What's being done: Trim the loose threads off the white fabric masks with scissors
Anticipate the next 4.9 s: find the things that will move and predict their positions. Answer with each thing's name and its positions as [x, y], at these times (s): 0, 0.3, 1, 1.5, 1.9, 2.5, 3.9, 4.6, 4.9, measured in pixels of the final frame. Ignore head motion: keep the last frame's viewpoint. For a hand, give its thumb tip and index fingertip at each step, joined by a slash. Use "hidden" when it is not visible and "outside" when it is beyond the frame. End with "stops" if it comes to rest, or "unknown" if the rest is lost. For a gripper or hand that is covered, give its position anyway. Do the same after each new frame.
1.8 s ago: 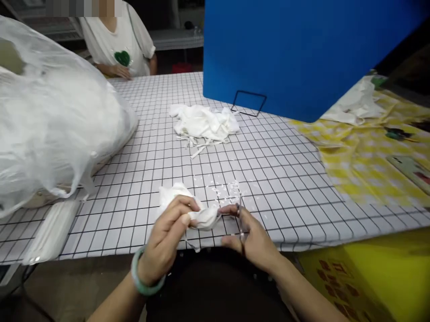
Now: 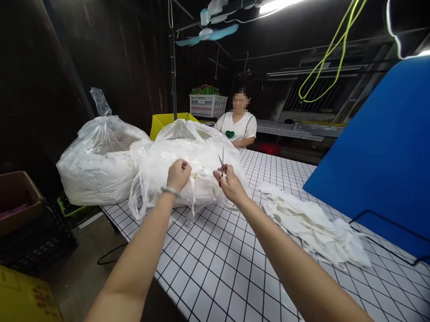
metal scissors with copper handles: [222, 165] [224, 162] [256, 207] [280, 243] [309, 216] outside [308, 259] [319, 275] [301, 301]
bunch of white fabric masks: hidden [198, 175] [248, 220] [229, 249] [211, 229] stops
white fabric mask: hidden hidden hidden hidden [252, 229] [328, 208] [259, 285] [300, 309] [284, 315]
left hand: [194, 169]/[195, 170] [209, 170]/[206, 166] [239, 237]/[243, 227] [239, 284]/[250, 270] [210, 253]/[218, 252] [258, 224]/[252, 220] outside [272, 315]/outside [279, 302]/outside

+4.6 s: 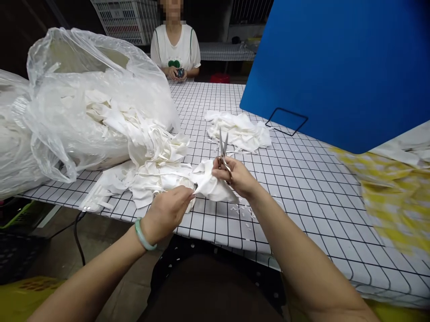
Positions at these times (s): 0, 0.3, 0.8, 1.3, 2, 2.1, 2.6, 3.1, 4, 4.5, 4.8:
metal scissors with copper handles: [223, 157] [211, 178] [229, 196] [247, 214] [248, 214] [248, 215] [260, 224] [249, 216] [213, 191] [232, 211] [232, 212]
white fabric mask: [212, 183] [198, 190] [201, 185] [212, 183] [213, 183] [213, 182] [220, 187] [211, 200] [202, 187] [207, 183] [209, 183]
left hand: [193, 196]/[194, 202] [190, 185]/[196, 197] [207, 183]/[215, 196] [234, 196]/[237, 210] [237, 200]/[240, 213] [238, 201]/[242, 214] [253, 206]/[254, 219] [200, 185]/[205, 185] [201, 184]/[209, 198] [217, 197]/[223, 213] [221, 202]/[227, 215]
right hand: [208, 174]/[215, 169] [198, 189]/[203, 181] [213, 203]/[220, 196] [235, 223]/[252, 225] [235, 222]/[256, 230] [236, 222]/[258, 231] [250, 224]/[265, 239] [232, 216]/[240, 214] [196, 200]/[203, 196] [220, 222]/[236, 220] [221, 223]/[238, 223]

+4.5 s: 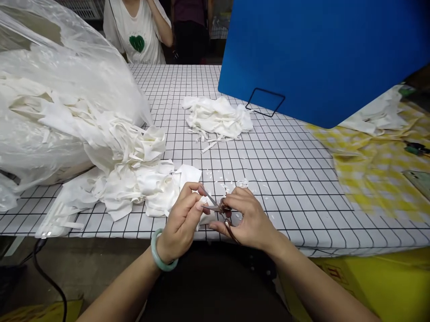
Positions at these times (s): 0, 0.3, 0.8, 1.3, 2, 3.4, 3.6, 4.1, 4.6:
metal scissors with copper handles: [219, 209] [219, 210] [221, 212] [250, 208] [229, 115] [223, 150] [226, 125] [203, 184] [232, 207]
white fabric mask: [187, 184] [189, 184] [189, 183] [199, 186] [202, 133] hidden hidden hidden hidden
white fabric mask: hidden hidden hidden hidden hidden [185, 179] [182, 174] [154, 174] [171, 179]
left hand: [200, 200]/[208, 216] [205, 205]/[213, 218] [210, 206]/[219, 219] [236, 204]/[237, 219] [199, 128]/[202, 132] [191, 166]/[193, 170] [186, 173]/[185, 189] [190, 182]/[201, 197] [217, 198]/[224, 208]
right hand: [207, 225]/[224, 218] [208, 226]/[226, 221] [209, 224]/[229, 223] [236, 213]/[254, 222] [209, 122]/[218, 115] [197, 159]/[209, 152] [189, 152]/[206, 141] [184, 202]/[191, 195] [219, 221]/[238, 220]

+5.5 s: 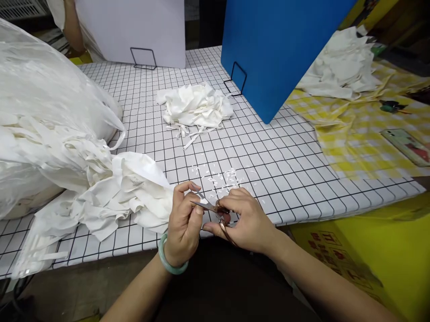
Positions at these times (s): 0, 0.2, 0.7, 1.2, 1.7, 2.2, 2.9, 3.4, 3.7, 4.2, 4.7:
metal scissors with copper handles: [216, 210] [216, 210] [232, 208] [238, 190] [191, 175] [193, 142] [190, 199] [206, 209] [206, 208] [208, 208] [249, 202]
white fabric mask: [144, 188] [144, 189] [154, 191] [138, 193] [162, 194] [158, 186] [156, 222] [140, 210] [143, 208] [145, 206] [164, 203]
left hand: [198, 204]/[209, 211] [199, 205]/[210, 212] [217, 200]/[225, 208] [180, 204]/[189, 200] [141, 158]/[146, 161] [120, 190]/[126, 198] [144, 201]/[162, 203] [181, 207]/[191, 214] [184, 207]/[194, 210] [191, 207]/[200, 214] [210, 199]/[218, 208]
right hand: [201, 225]/[224, 222] [201, 225]/[226, 224] [218, 214]/[241, 223] [212, 204]/[223, 199] [165, 191]/[182, 175] [174, 157]/[182, 153] [169, 212]/[180, 197] [193, 226]/[216, 218] [192, 225]/[215, 218] [193, 225]/[221, 222] [227, 206]/[239, 204]

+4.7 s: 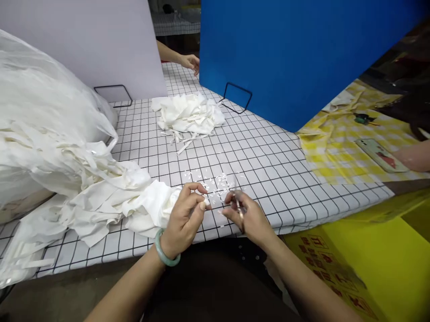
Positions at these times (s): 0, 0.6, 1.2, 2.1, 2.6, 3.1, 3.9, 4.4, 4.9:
metal scissors with copper handles: [238, 206] [193, 170] [206, 35] [180, 173] [159, 178] [188, 207] [183, 200] [195, 214] [194, 215]
white fabric mask: [156, 206] [112, 204] [176, 50] hidden hidden hidden hidden hidden hidden
white fabric mask: hidden hidden hidden [139, 225] [145, 229] [157, 222] [154, 210] [140, 212] [143, 211]
left hand: [199, 202]/[207, 211] outside/[12, 206] [147, 91]/[143, 76] [141, 196]/[146, 205] [137, 202]/[153, 213] [161, 205]/[175, 214] [161, 203]/[176, 218] [170, 212]/[182, 224] [177, 216]/[187, 229]
right hand: [217, 210]/[229, 208] [173, 196]/[182, 183] [186, 58]/[194, 55] [153, 203]/[164, 187] [143, 195]/[154, 190] [175, 228]/[191, 216] [164, 223]/[174, 217] [184, 234]/[202, 225] [181, 235]/[203, 228]

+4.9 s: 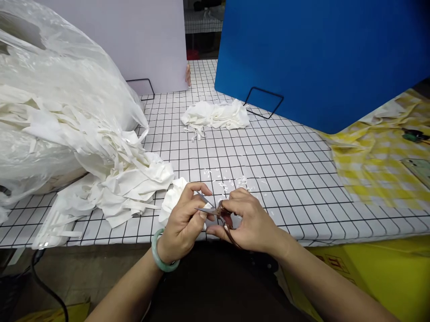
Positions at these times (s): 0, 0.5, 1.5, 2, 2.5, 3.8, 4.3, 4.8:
metal scissors with copper handles: [218, 212] [238, 210] [292, 183] [342, 71] outside [209, 209] [220, 216] [220, 216]
white fabric mask: [173, 199] [186, 199] [220, 204] [245, 153] [178, 129] [163, 183] [173, 185] [175, 185]
left hand: [207, 209]/[215, 224] [231, 203]/[237, 219] [165, 207]/[173, 198] [180, 206]/[184, 209] [190, 180]/[184, 174] [179, 201]/[195, 214] [203, 209]/[212, 222] [207, 210]/[215, 226]
right hand: [205, 229]/[226, 226] [224, 214]/[249, 225] [245, 191]/[257, 189] [262, 92]/[293, 107] outside/[211, 32] [189, 224]/[196, 209] [205, 236]/[229, 231] [205, 231]/[231, 232]

